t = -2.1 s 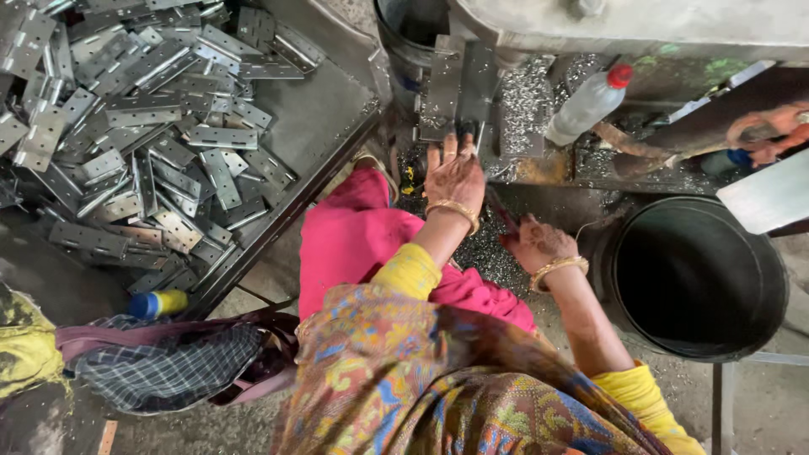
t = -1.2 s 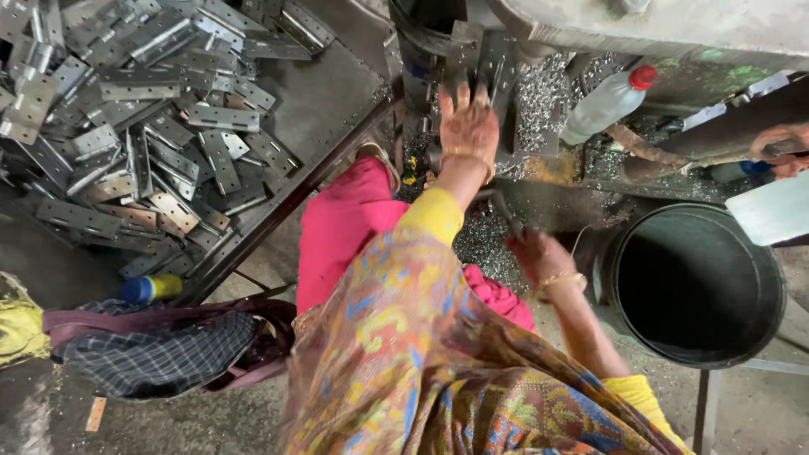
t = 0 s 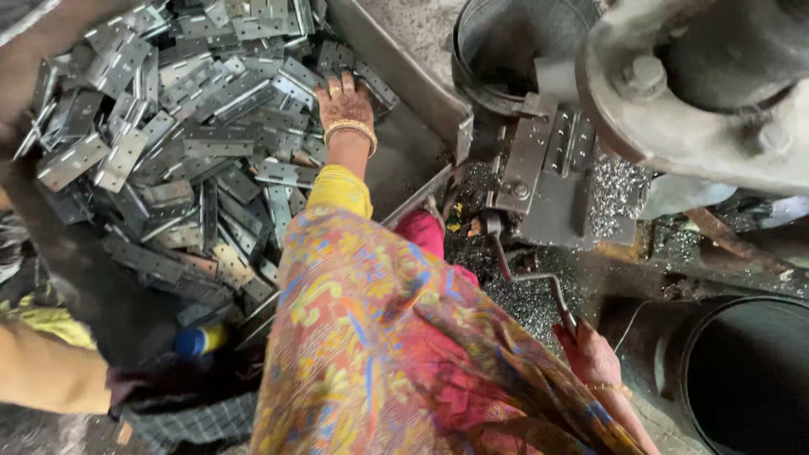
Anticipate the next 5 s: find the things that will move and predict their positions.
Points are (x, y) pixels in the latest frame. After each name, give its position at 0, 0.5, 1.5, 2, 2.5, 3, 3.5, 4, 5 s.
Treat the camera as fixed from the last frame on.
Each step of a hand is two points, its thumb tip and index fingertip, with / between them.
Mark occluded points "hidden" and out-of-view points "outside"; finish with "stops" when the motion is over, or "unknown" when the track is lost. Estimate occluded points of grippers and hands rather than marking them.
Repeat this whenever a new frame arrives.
steel hinge: (569, 142) (569, 142) (569, 142) (577, 126) hidden hidden hidden hidden hidden
steel hinge: hidden (388, 162) (557, 188) (560, 182) (563, 162) (571, 152) (572, 144) hidden hidden
steel hinge: hidden hidden hidden hidden hidden hidden hidden (568, 204) (567, 185)
left hand: (359, 111)/(356, 88) (382, 170)/(389, 160) (553, 218)/(551, 192) (547, 206)/(546, 184) (556, 196)/(552, 180) (561, 196)/(556, 181) (557, 186)/(555, 166) (553, 262)/(545, 216) (560, 221)/(551, 210)
right hand: (558, 328)/(572, 332) (559, 312)/(578, 320) (555, 322)/(572, 330) (566, 317)/(578, 320) (554, 314)/(569, 321) (555, 309)/(565, 322) (565, 319)/(581, 330) (578, 311)/(598, 301) (555, 323)/(573, 328)

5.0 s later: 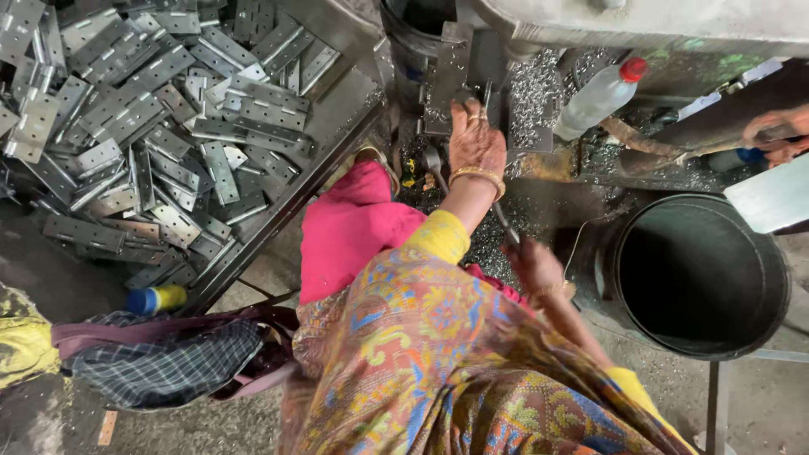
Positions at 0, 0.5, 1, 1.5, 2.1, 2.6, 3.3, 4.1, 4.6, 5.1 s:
steel hinge: (485, 107) (485, 106) (483, 98) (480, 75) (491, 61) (491, 61) (491, 61) (491, 61) (490, 61) hidden
steel hinge: hidden hidden hidden hidden hidden (339, 87) (395, 42) (477, 116) (479, 118) (482, 101)
left hand: (486, 143)/(478, 136) (470, 138)/(477, 113) (474, 137)/(474, 130) (470, 114)/(471, 88) (325, 86)/(310, 66) (328, 97)/(329, 95) (408, 53)/(409, 43) (476, 144)/(470, 135) (479, 138)/(472, 124) (477, 134)/(470, 119)

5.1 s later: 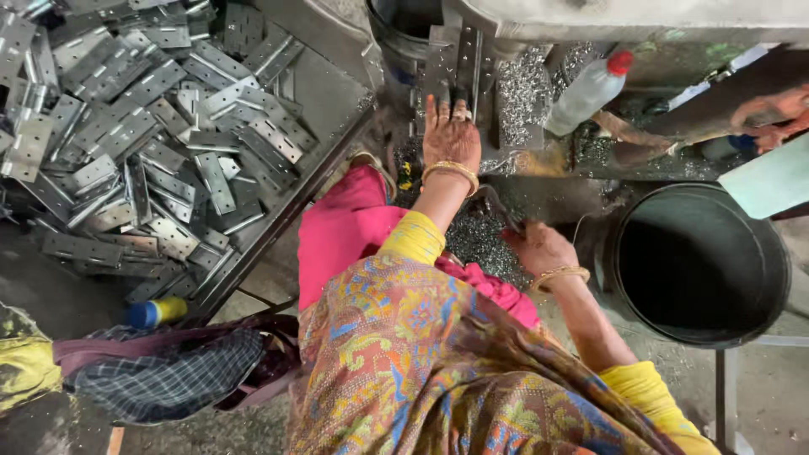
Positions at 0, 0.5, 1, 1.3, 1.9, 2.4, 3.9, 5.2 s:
steel hinge: (471, 95) (471, 80) (472, 71) (477, 65) hidden hidden hidden hidden
steel hinge: hidden hidden hidden hidden (480, 147) (474, 122) (464, 71) (469, 60)
left hand: (468, 128)/(461, 113) (467, 111)/(462, 94) (468, 110)/(466, 93) (473, 96)/(468, 80) (471, 174)/(471, 163) (475, 145)/(469, 132) (462, 116)/(457, 107) (469, 104)/(466, 86)
right hand: (503, 233)/(525, 235) (507, 237)/(523, 244) (502, 239)/(518, 245) (506, 240)/(523, 244) (508, 221)/(530, 211) (508, 236)/(530, 215) (500, 242)/(513, 242) (504, 229)/(521, 234)

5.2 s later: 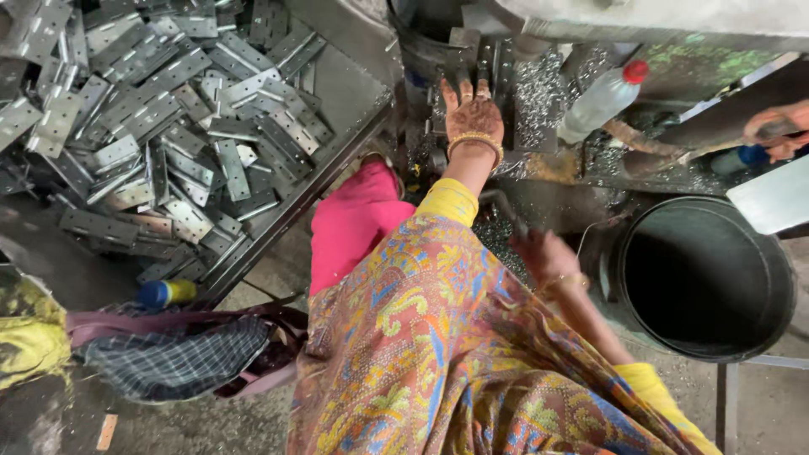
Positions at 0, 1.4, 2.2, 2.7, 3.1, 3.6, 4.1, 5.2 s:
steel hinge: hidden (313, 46) (448, 118) (490, 129) (490, 112) (493, 91) (491, 82) hidden
left hand: (486, 113)/(484, 96) (312, 66)/(299, 58) (420, 134)/(434, 117) (489, 145)/(480, 126) (485, 134)/(479, 119) (483, 122)/(481, 108) (485, 115)/(482, 101) (483, 158)/(479, 145)
right hand: (510, 238)/(527, 245) (516, 259)/(526, 256) (508, 255)/(525, 262) (519, 244)/(541, 240) (511, 253)/(528, 258) (519, 248)/(539, 254) (508, 251)/(531, 259) (514, 241)/(538, 238)

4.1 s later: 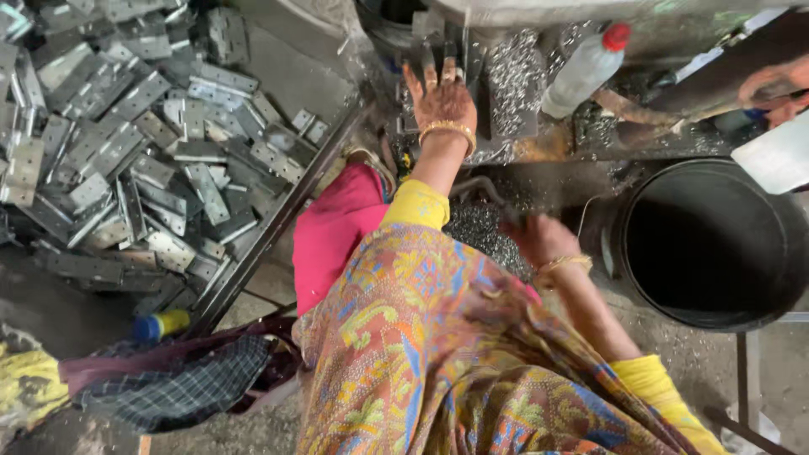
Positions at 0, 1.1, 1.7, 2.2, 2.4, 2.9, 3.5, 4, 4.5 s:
steel hinge: hidden (470, 121) (461, 100) (459, 97) (462, 95) (462, 77) (447, 53) stops
left hand: (459, 94)/(457, 79) (463, 139)/(458, 126) (461, 118)/(457, 107) (458, 119)/(452, 104) (461, 122)/(457, 108) (458, 108)/(455, 90) (451, 95)/(447, 83) (337, 132)/(322, 114) (290, 124)/(292, 111)
right hand: (504, 229)/(528, 234) (505, 220)/(531, 214) (499, 228)/(519, 232) (499, 225)/(517, 225) (497, 232)/(515, 237) (494, 230)/(517, 238) (495, 233)/(517, 237) (501, 236)/(520, 231) (504, 226)/(522, 227)

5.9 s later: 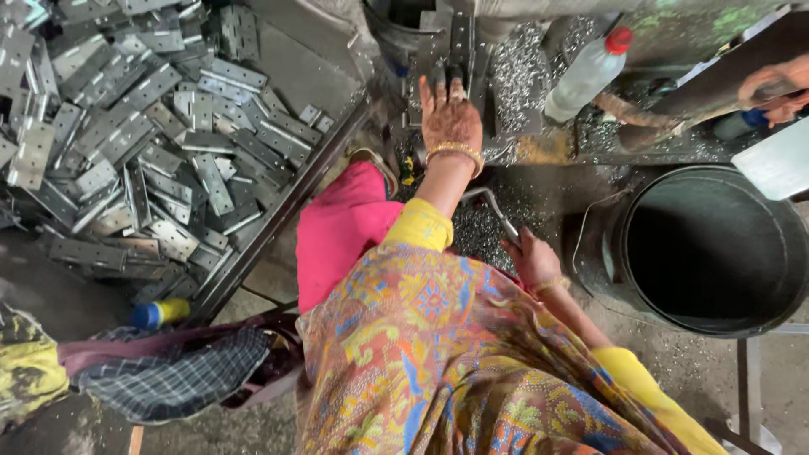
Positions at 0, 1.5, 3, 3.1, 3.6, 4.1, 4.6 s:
bent metal lever handle: (489, 197) (501, 204) (495, 197) (498, 203) (496, 198) (507, 193) (499, 192)
steel hinge: hidden (491, 93) (476, 70) (475, 74) (470, 62) (485, 52) (485, 52)
left hand: (464, 104)/(460, 91) (504, 104)/(500, 94) (468, 103)/(465, 84) (469, 119)/(467, 97) (472, 106)/(474, 81) (311, 116)/(318, 108) (468, 95)/(470, 85)
right hand: (501, 240)/(519, 242) (500, 229)/(524, 220) (508, 243)/(522, 242) (504, 245)/(521, 248) (503, 242)/(523, 245) (523, 242)/(542, 242) (520, 239)/(534, 226)

